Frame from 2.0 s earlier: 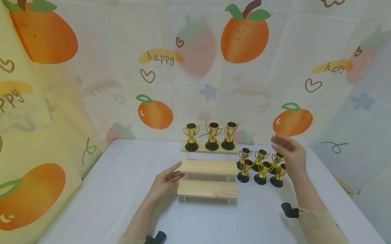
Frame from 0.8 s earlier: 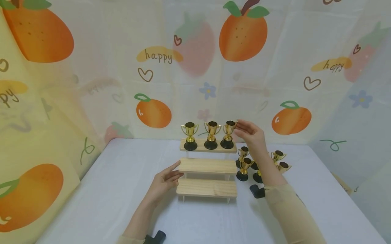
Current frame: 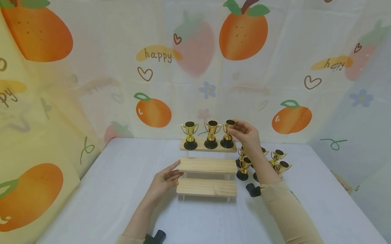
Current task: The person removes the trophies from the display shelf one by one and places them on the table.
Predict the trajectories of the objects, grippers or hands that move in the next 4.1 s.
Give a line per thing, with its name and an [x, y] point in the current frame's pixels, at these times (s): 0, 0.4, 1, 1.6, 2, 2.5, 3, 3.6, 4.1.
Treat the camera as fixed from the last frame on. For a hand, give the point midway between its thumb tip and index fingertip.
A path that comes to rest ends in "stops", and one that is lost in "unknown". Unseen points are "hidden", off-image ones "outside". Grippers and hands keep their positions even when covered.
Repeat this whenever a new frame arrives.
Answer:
small gold trophy: [229, 134] [228, 134] [229, 134] [234, 135] [241, 139] [247, 147] [253, 156] [252, 168] [251, 174]
right hand: [226, 126] [227, 127] [228, 127] [232, 128] [240, 133] [247, 140] [253, 150] [252, 162] [252, 167]

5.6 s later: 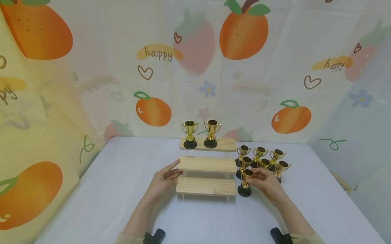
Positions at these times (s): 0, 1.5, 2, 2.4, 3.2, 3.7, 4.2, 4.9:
right hand: [245, 176] [244, 179] [243, 174] [243, 164] [226, 137] [215, 127] [209, 124] [208, 123]

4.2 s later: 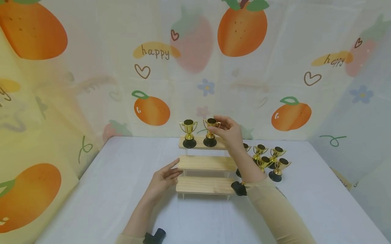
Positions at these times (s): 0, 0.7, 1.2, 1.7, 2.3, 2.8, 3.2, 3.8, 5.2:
small gold trophy: [211, 132] [211, 133] [211, 132] [221, 133] [241, 137] [252, 144] [261, 151] [273, 159] [269, 180]
right hand: [208, 122] [207, 122] [208, 122] [218, 123] [238, 127] [251, 133] [260, 140] [271, 149] [266, 170]

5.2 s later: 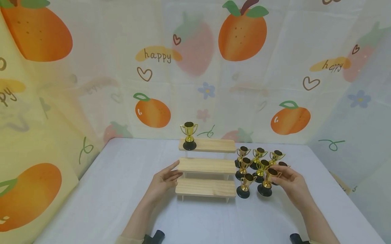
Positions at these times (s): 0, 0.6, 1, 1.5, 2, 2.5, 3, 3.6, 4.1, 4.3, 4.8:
right hand: [266, 172] [263, 176] [263, 178] [263, 180] [264, 181] [263, 182] [262, 178] [264, 172] [260, 156] [253, 152] [232, 143]

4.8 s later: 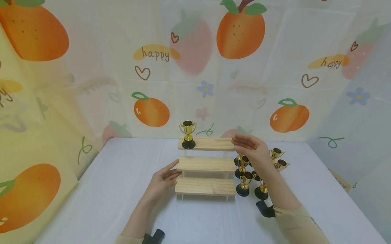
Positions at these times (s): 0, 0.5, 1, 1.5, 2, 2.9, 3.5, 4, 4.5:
small gold trophy: [188, 135] [188, 135] [188, 135] [188, 135] [188, 136] [190, 135] [203, 135] [222, 136] [240, 142]
right hand: [231, 141] [210, 133] [195, 127] [187, 125] [185, 125] [185, 125] [200, 124] [219, 126] [238, 132]

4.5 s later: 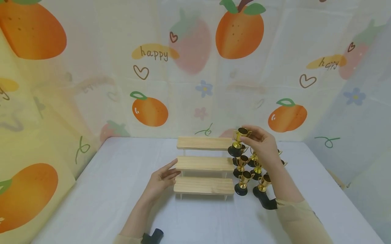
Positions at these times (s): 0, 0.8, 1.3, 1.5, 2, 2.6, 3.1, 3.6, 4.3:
small gold trophy: [238, 142] [268, 155] [283, 164] [287, 166] [289, 174] [283, 180] [281, 185] [281, 186] hidden
right hand: [237, 132] [267, 146] [283, 154] [288, 156] [288, 164] [284, 171] [280, 176] [279, 178] unknown

